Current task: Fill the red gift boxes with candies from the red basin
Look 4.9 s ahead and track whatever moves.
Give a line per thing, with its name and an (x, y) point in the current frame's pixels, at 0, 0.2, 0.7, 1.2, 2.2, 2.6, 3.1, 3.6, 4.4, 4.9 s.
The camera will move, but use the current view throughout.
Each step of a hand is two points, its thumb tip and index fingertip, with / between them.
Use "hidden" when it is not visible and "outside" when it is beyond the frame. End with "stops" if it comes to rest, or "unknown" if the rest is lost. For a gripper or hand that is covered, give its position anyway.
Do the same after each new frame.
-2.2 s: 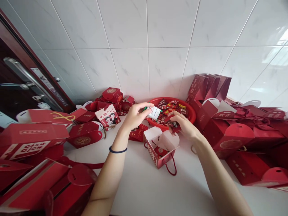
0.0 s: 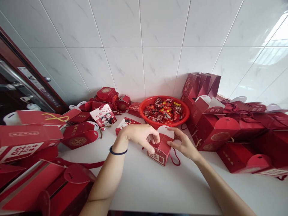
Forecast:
red gift box with white lettering panel: (160, 148) (160, 148) (160, 150) (157, 147) (173, 158) (186, 159) (194, 162) (192, 161) (191, 167) (194, 165)
left hand: (154, 154)/(158, 147) (159, 145)/(155, 146) (161, 144)/(159, 138) (159, 141)/(154, 136) (184, 146)/(184, 130) (192, 159)/(186, 137) (191, 160)/(194, 146) (192, 162)/(195, 160) (192, 164)/(197, 161) (184, 156)/(186, 153)
right hand: (167, 141)/(166, 130) (166, 141)/(167, 126) (166, 144)/(162, 143) (169, 144)/(170, 139) (171, 144)/(175, 146) (198, 148)/(195, 147) (201, 161)/(200, 156) (198, 161)/(194, 163) (192, 151)/(189, 152) (201, 153)/(198, 151)

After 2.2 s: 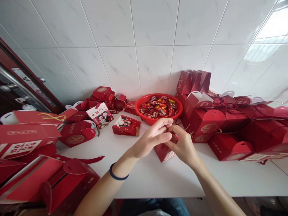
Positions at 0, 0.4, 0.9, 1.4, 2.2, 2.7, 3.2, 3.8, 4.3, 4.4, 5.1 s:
red gift box with white lettering panel: (165, 148) (178, 149) (186, 152) (184, 152) (183, 156) (185, 154) (184, 154) (184, 155) (181, 154) (181, 154) (183, 151)
left hand: (170, 134)/(173, 122) (181, 148)/(176, 129) (181, 150)/(184, 137) (183, 152)/(185, 150) (182, 153)/(187, 150) (175, 146)/(177, 143) (172, 160)/(170, 163) (182, 157)/(180, 160) (178, 141)/(185, 145) (178, 142)/(186, 144) (184, 148)/(180, 140)
right hand: (163, 136)/(167, 138) (187, 138)/(183, 137) (189, 149)/(188, 145) (187, 150)/(183, 152) (182, 142)/(180, 143) (190, 142)/(187, 141) (189, 144)/(186, 136) (186, 142)/(182, 139) (180, 139)/(181, 145) (182, 138)/(182, 146) (188, 141)/(184, 143)

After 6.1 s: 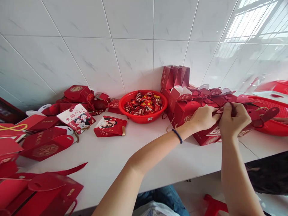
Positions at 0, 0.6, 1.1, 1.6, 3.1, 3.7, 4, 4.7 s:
red gift box with white lettering panel: (217, 119) (215, 122) (215, 122) (215, 122) (213, 123) stops
red gift box with gold emblem: (49, 195) (49, 195) (49, 195) (49, 195) (53, 204) (121, 154) (118, 151) (131, 150)
left hand: (221, 114)/(219, 117) (216, 140)/(211, 134) (209, 136)/(210, 136) (213, 139)/(208, 138) (90, 156)/(87, 152) (124, 150)/(130, 139) (112, 143)/(119, 141) (128, 140)/(128, 131)
right hand: (229, 103)/(226, 106) (226, 109)/(222, 104) (226, 110)/(222, 106) (217, 110)/(217, 105) (213, 151)/(227, 117) (157, 147)/(150, 135) (146, 149)/(140, 140) (131, 159)/(137, 166)

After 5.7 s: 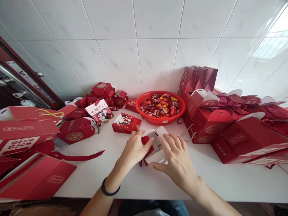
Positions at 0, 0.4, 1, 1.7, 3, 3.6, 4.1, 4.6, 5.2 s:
red gift box with gold emblem: (154, 149) (156, 146) (160, 137) stops
left hand: (151, 137)/(145, 132) (143, 146)/(149, 131) (149, 135)/(151, 122) (158, 118)/(155, 115) (159, 114)/(155, 112) (158, 99)/(156, 101) (158, 110)/(160, 109) (157, 119)/(159, 120) (158, 118)/(163, 117)
right hand: (148, 164)/(156, 139) (159, 158)/(165, 134) (169, 137)/(171, 121) (165, 103)/(165, 103) (169, 97)/(170, 101) (171, 98)/(171, 99) stops

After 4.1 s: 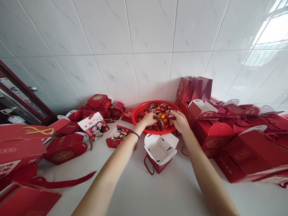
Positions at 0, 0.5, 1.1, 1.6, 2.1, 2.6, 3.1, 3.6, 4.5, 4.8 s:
red candy packet with white label: hidden hidden (160, 124) (159, 116) (163, 114) (165, 114) (165, 114) hidden hidden hidden
left hand: (155, 122)/(158, 120) (155, 132)/(157, 133) (156, 130)/(161, 129) (160, 116)/(162, 111) (164, 114)/(165, 110) (165, 114)/(166, 107) (165, 113)/(166, 109) (161, 129)/(163, 127) (164, 112)/(163, 112) (165, 112)/(163, 111)
right hand: (169, 110)/(169, 111) (169, 111)/(169, 111) (169, 110)/(169, 112) (170, 109)/(169, 111) (168, 109)/(169, 111) (172, 106)/(168, 108) (165, 114)/(167, 110) (173, 107)/(175, 110) (173, 108)/(173, 109) (173, 108)/(173, 108)

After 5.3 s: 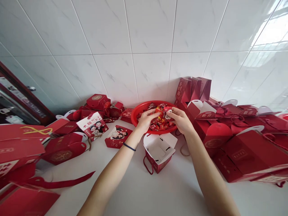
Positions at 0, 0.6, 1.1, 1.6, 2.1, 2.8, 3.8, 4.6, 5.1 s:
handful of red candy packets: (169, 113) (165, 133) (169, 126) (168, 126) (173, 121) (166, 131) (162, 128) (159, 157) (159, 157)
small orange wrapped candy: (158, 111) (153, 154) stops
left hand: (161, 113)/(160, 111) (151, 127)/(157, 125) (161, 142)/(168, 136) (165, 127)/(165, 127) (161, 134)/(161, 134) (162, 126)/(161, 125) (161, 124)/(158, 129) (152, 128)/(152, 128) (147, 152)/(147, 147)
right hand: (166, 111)/(166, 111) (160, 134)/(168, 138) (166, 122)/(171, 126) (159, 131)/(166, 126) (165, 118)/(171, 121) (162, 132)/(156, 120) (161, 131)/(168, 133) (162, 138)/(161, 137) (170, 138)/(171, 130)

